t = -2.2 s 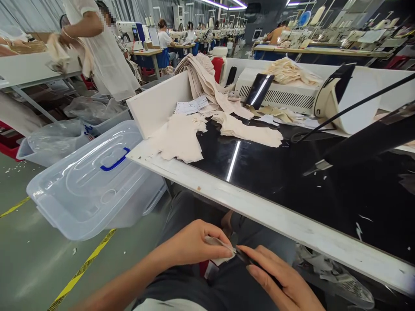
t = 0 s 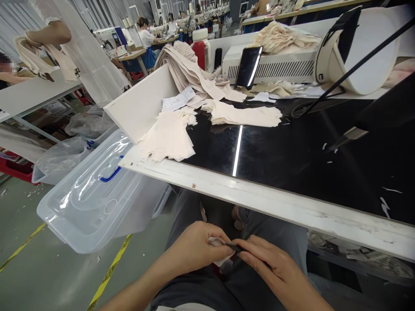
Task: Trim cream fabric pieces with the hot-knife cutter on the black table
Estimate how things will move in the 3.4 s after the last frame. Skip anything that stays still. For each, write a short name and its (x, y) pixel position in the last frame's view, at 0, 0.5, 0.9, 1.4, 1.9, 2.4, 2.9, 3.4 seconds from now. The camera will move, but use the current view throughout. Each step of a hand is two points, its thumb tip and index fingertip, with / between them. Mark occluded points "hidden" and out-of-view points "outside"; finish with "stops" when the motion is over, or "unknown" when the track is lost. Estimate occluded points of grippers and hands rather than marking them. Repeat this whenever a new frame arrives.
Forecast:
left hand: (231, 253)/(231, 255) (232, 250)/(233, 254) (232, 251)/(235, 255) (230, 251)/(232, 256) (232, 256)/(227, 263) (233, 257)/(224, 264) stops
right hand: (237, 246)/(227, 253) (242, 247)/(229, 241) (241, 250)/(228, 245) (245, 252)/(233, 246) (241, 251)/(227, 246) stops

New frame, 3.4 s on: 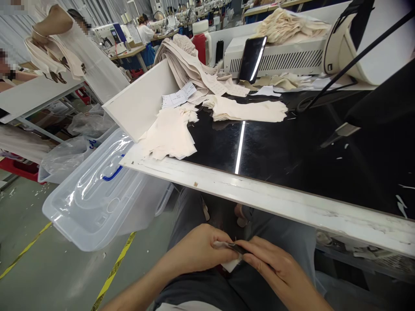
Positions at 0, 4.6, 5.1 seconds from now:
cream fabric piece: (230, 256) (228, 160) (236, 107)
left hand: (238, 257)/(227, 262) (210, 148)/(205, 152) (216, 98)/(222, 101)
right hand: (244, 250)/(229, 243) (239, 160)/(253, 169) (259, 100)/(255, 104)

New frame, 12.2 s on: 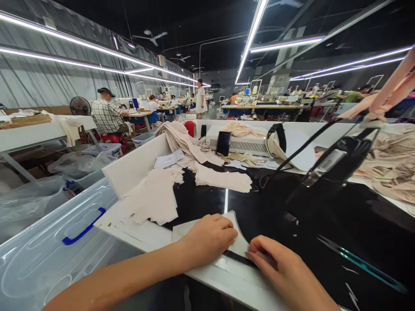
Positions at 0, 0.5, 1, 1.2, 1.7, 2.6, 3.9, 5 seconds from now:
black hot-knife cutter: (331, 168) (324, 167) (319, 167) (317, 166) (296, 171) (294, 172) (294, 173) (298, 172)
cream fabric piece: (230, 238) (231, 242) (232, 241) (232, 246) (229, 248) stops
left hand: (233, 241)/(233, 240) (237, 244)/(238, 245) (244, 238)/(239, 241) (240, 237)/(238, 243) (241, 241)/(244, 241) (242, 239)/(245, 235) (242, 239)/(242, 238) (241, 239)/(244, 234)

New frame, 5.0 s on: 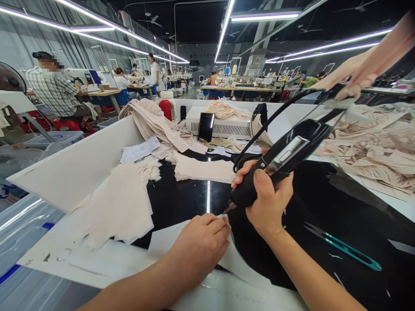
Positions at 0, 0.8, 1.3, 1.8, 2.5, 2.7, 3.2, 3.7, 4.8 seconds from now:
black hot-knife cutter: (284, 158) (304, 170) (319, 180) (320, 190) (310, 187) (310, 187) (311, 187) (324, 184) (323, 193)
cream fabric piece: (213, 247) (198, 241) (193, 231) (190, 229) stops
left hand: (227, 237)/(230, 229) (230, 232)/(223, 230) (203, 228)/(207, 221) (229, 263)/(228, 250) (229, 263)/(226, 247) (229, 264)/(226, 246) (227, 261)/(225, 245) (225, 259)/(224, 244) (224, 257)/(224, 245)

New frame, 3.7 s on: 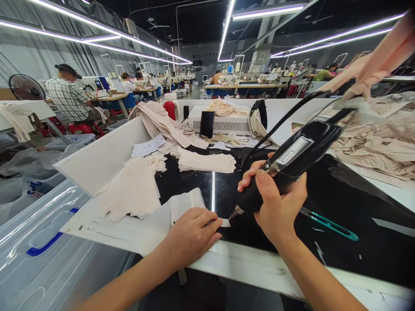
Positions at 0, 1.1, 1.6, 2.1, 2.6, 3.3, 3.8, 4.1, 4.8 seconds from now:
black hot-knife cutter: (290, 160) (290, 167) (292, 169) (299, 169) (288, 160) (286, 160) (290, 164) (279, 167) (296, 171)
cream fabric piece: (191, 208) (191, 209) (186, 212) (185, 215) stops
right hand: (251, 167)/(267, 165) (252, 175)/(269, 170) (250, 177)/(269, 172) (255, 177)/(276, 169) (247, 167)/(269, 163) (245, 167)/(269, 162) (246, 170)/(271, 162) (238, 173)/(262, 166) (251, 176)/(276, 166)

